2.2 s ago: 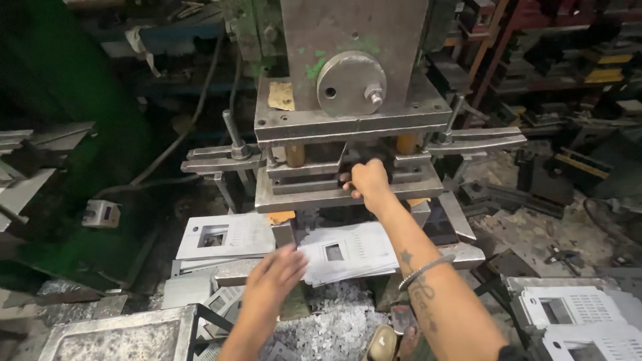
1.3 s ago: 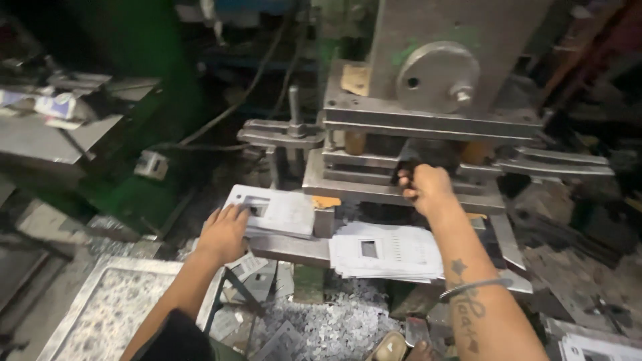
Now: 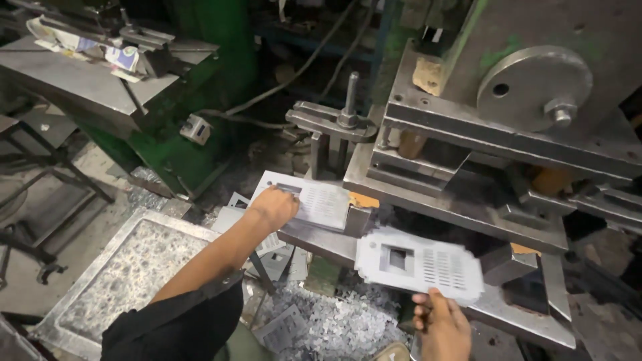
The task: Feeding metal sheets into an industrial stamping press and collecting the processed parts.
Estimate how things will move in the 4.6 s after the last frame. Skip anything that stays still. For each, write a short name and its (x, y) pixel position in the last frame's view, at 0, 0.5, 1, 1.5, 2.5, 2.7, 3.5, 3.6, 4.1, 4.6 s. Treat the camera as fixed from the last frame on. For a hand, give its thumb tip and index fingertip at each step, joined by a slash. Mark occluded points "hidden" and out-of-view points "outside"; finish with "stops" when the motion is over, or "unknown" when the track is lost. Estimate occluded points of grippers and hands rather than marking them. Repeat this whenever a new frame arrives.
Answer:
grey slotted metal sheet: (306, 201) (306, 201) (306, 201) (306, 201) (302, 195) (300, 194) (301, 198) (299, 200) (329, 290) (406, 270)
left hand: (285, 208)/(287, 207) (280, 209)/(287, 202) (281, 208)/(290, 199) (281, 208)/(289, 201) (276, 208)/(286, 199) (276, 205)/(278, 205) (272, 215)/(283, 201) (268, 221)/(281, 206) (310, 329)/(311, 302) (356, 290)/(362, 249)
right hand: (436, 291)/(432, 291) (545, 276)/(572, 275) (531, 272)/(541, 253) (523, 270)/(543, 253) (484, 308)/(486, 301) (469, 319)/(468, 314) (414, 316)/(410, 316) (416, 316)/(411, 315) (382, 313)/(367, 308) (410, 290)/(398, 289)

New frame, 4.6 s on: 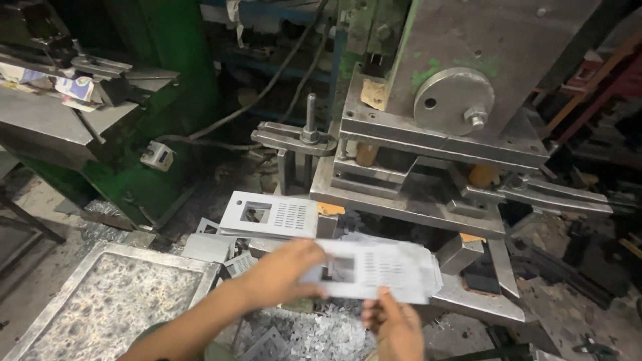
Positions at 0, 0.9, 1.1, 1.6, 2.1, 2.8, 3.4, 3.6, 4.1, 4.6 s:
grey slotted metal sheet: (366, 270) (435, 178) (434, 174) (434, 173) (438, 178) (431, 219) (434, 261) stops
grey slotted metal sheet: (270, 215) (270, 215) (270, 215) (270, 215) (270, 215) (265, 239) (352, 229) (419, 212) (434, 179) (433, 179)
left hand: (326, 298)/(330, 258) (265, 260)/(262, 217) (265, 258)/(262, 217) (264, 257)/(262, 216) (269, 238)/(253, 208) (221, 256)/(224, 258) (285, 238)/(294, 236) (355, 205)/(362, 209) (309, 271)/(312, 275) (202, 249)/(204, 251)
right hand: (378, 294)/(368, 295) (417, 191)/(411, 193) (422, 187)/(413, 183) (417, 191)/(413, 185) (418, 191)/(411, 186) (432, 251)/(424, 253) (386, 290)/(377, 287) (418, 245)/(405, 242) (421, 187)/(414, 185) (417, 188)/(411, 185)

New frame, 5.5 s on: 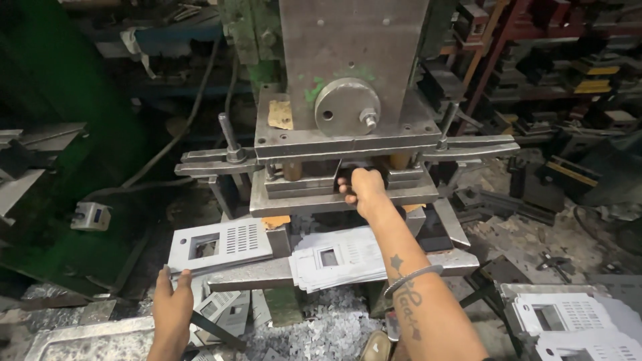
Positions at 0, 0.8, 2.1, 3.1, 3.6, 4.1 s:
grey slotted metal sheet: (361, 167) (347, 247) (344, 254) stops
grey slotted metal sheet: (220, 245) (227, 254) (353, 180) (368, 163) stops
left hand: (186, 272)/(166, 269) (177, 301)/(185, 294) (250, 322)/(258, 321) (182, 294)/(184, 296) (171, 271)/(170, 272) (185, 267)/(165, 271)
right hand: (356, 176)/(346, 173) (368, 267)/(360, 280) (373, 185)/(364, 187) (358, 176)/(350, 175) (357, 178)/(348, 177) (359, 168)/(354, 172)

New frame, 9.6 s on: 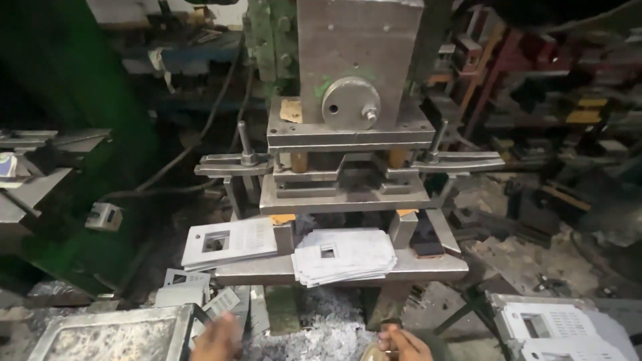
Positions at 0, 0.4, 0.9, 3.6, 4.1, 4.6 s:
grey slotted metal sheet: (230, 240) (231, 244) (222, 255) (222, 257) (219, 253) (261, 253)
grey slotted metal sheet: hidden hidden hidden hidden (208, 248) (220, 247)
right hand: (391, 328)/(385, 335) (392, 350)/(383, 350) (366, 336)/(359, 343) unknown

